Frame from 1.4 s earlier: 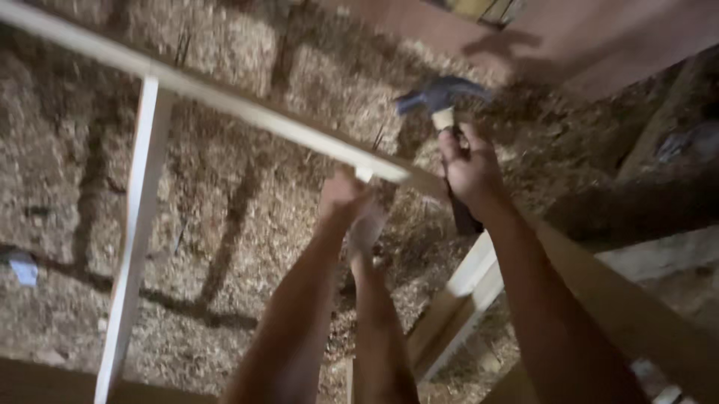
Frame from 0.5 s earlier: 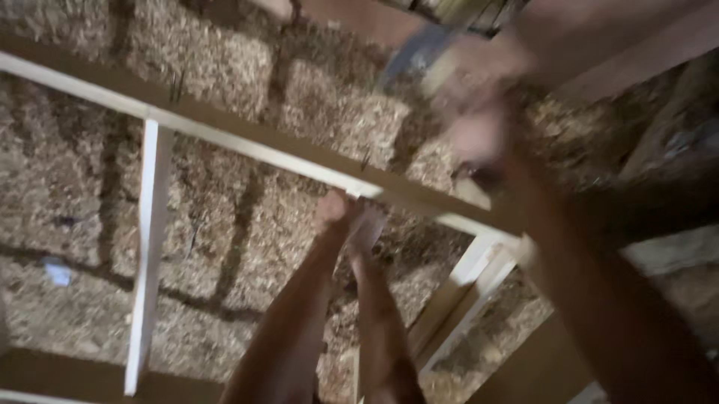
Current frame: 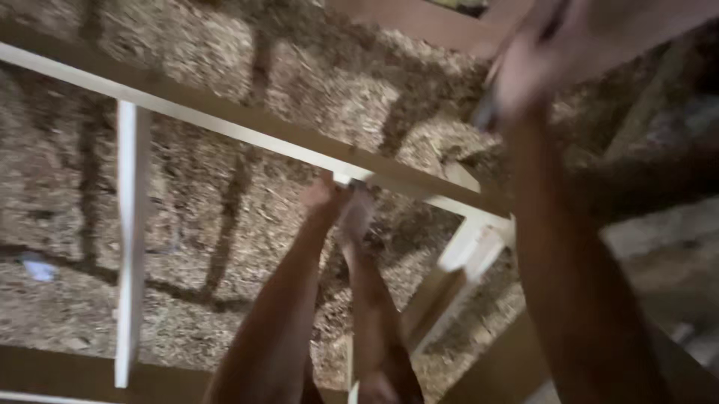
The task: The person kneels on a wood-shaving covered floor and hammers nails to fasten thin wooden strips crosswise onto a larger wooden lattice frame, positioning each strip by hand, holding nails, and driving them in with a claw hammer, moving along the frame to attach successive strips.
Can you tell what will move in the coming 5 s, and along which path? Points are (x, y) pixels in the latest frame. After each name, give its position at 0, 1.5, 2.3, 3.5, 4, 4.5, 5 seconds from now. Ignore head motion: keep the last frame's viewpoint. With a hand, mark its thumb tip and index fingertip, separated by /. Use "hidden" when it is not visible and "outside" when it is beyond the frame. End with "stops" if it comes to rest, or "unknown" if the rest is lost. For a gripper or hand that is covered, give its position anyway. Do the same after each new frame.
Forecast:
claw hammer: (519, 50) (394, 113) (426, 215) (386, 210) (429, 129) (404, 87) (440, 16)
thin pale wooden strip: (340, 182) (324, 237) (326, 232) (317, 254) (337, 187) hidden hidden
left hand: (360, 180)/(332, 159) (359, 178)/(349, 163) (348, 185)/(333, 176) (343, 205)/(331, 190) (349, 190)/(331, 174) unknown
right hand: (529, 24)/(545, 9) (399, 114)/(386, 85) (419, 222)/(410, 223) (385, 206)/(373, 224) (426, 139)/(431, 116) (414, 101)/(406, 84) (426, 62)/(424, 37)

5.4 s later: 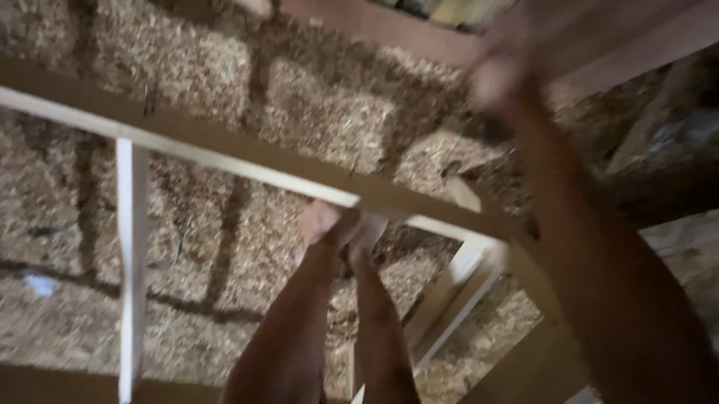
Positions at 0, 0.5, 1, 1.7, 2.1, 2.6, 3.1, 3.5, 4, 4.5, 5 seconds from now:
claw hammer: (503, 56) (402, 117) (419, 104) (397, 131) (413, 94) (580, 6) (404, 132) (457, 61) (398, 193) (383, 237) (420, 258)
right hand: (459, 51)/(467, 23) (409, 135)/(405, 109) (421, 122)/(419, 94) (404, 155)/(398, 126) (421, 121)/(420, 90) (496, 60)/(521, 34) (415, 153)/(410, 124) (427, 120)/(439, 88) (391, 220)/(399, 190) (371, 257)/(367, 259) (423, 236)/(412, 242)

